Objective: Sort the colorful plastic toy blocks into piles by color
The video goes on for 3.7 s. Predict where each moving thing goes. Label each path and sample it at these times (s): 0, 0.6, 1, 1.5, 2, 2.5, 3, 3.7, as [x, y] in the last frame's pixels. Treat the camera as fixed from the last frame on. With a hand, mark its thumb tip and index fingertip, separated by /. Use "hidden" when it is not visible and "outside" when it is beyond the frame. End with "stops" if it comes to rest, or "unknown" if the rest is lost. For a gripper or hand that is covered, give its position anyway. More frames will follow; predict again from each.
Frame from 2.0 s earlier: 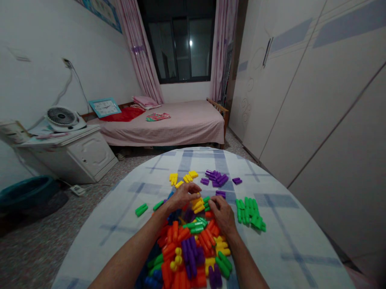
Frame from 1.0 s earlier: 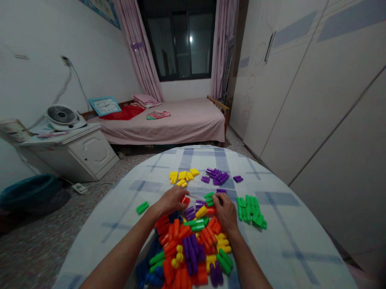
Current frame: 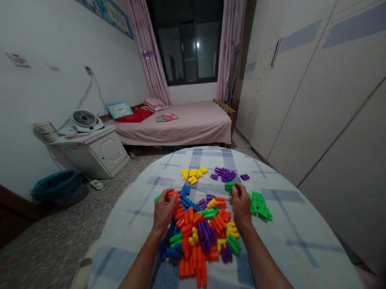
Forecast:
orange plastic block: [172, 193] [152, 217] [153, 219] [154, 221] stops
green plastic block: [230, 187] [257, 201] [264, 214] hidden hidden hidden hidden hidden
green plastic block: [157, 198] [157, 198] [157, 198] [157, 198] [164, 193] [167, 189] stops
left hand: [176, 195]/[175, 192] [156, 212]/[155, 206] [156, 214]/[157, 210] [157, 214]/[157, 205] [163, 197]/[163, 192] [173, 198]/[174, 196] [172, 194]/[174, 192] [167, 192]/[168, 187]
right hand: [234, 188]/[232, 184] [260, 197]/[257, 193] [263, 217]/[261, 206] [252, 229]/[245, 221] stops

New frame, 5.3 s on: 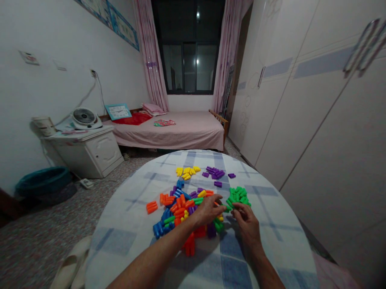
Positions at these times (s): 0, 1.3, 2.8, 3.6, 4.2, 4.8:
orange plastic block: [152, 207] [152, 207] [152, 207] [159, 199] [149, 195] [145, 200]
green plastic block: [229, 209] [235, 215] [236, 207] [235, 205] hidden hidden
left hand: [226, 207]/[225, 200] [183, 189]/[185, 184] [200, 168]/[200, 167] [160, 196]/[164, 192] [154, 192]/[158, 187] [172, 199]/[172, 192]
right hand: [235, 210]/[233, 205] [238, 217]/[235, 214] [237, 215]/[232, 213] [235, 215]/[231, 212] stops

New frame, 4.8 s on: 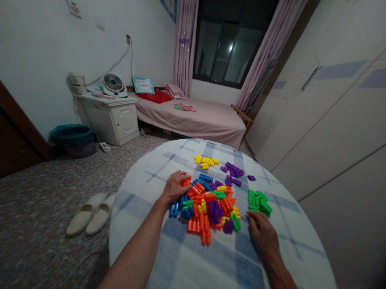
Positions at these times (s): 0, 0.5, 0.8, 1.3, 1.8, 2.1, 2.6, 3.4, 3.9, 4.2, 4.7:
orange plastic block: [186, 181] [182, 174] [180, 176] [180, 176] [180, 176] hidden hidden hidden hidden hidden hidden
orange plastic block: [198, 188] [198, 188] [198, 188] [199, 188] [200, 184] [186, 171] [182, 173] [176, 172] stops
left hand: [190, 184]/[191, 177] [184, 175]/[185, 171] [199, 193]/[204, 186] [198, 194]/[202, 185] [199, 193]/[201, 185] [185, 176]/[185, 174] [184, 177]/[184, 173] [199, 200]/[202, 195] [212, 195]/[216, 189] [220, 205]/[220, 189] [215, 199]/[220, 191]

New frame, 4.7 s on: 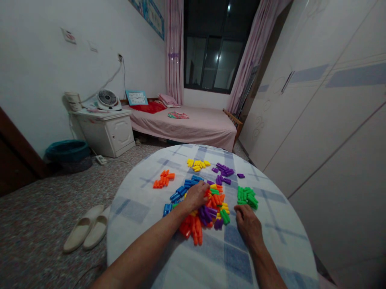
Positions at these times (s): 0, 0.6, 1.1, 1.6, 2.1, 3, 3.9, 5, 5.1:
orange plastic block: [206, 197] [159, 171] [162, 176] stops
heap of mixed-color blocks: [200, 212] [200, 212] [200, 212] [202, 207] [208, 204] stops
left hand: [206, 198]/[210, 190] [162, 173]/[162, 167] [166, 174]/[162, 168] [190, 236]/[187, 198] [197, 200]/[194, 185] [188, 183]/[192, 185] [188, 187]/[192, 184] stops

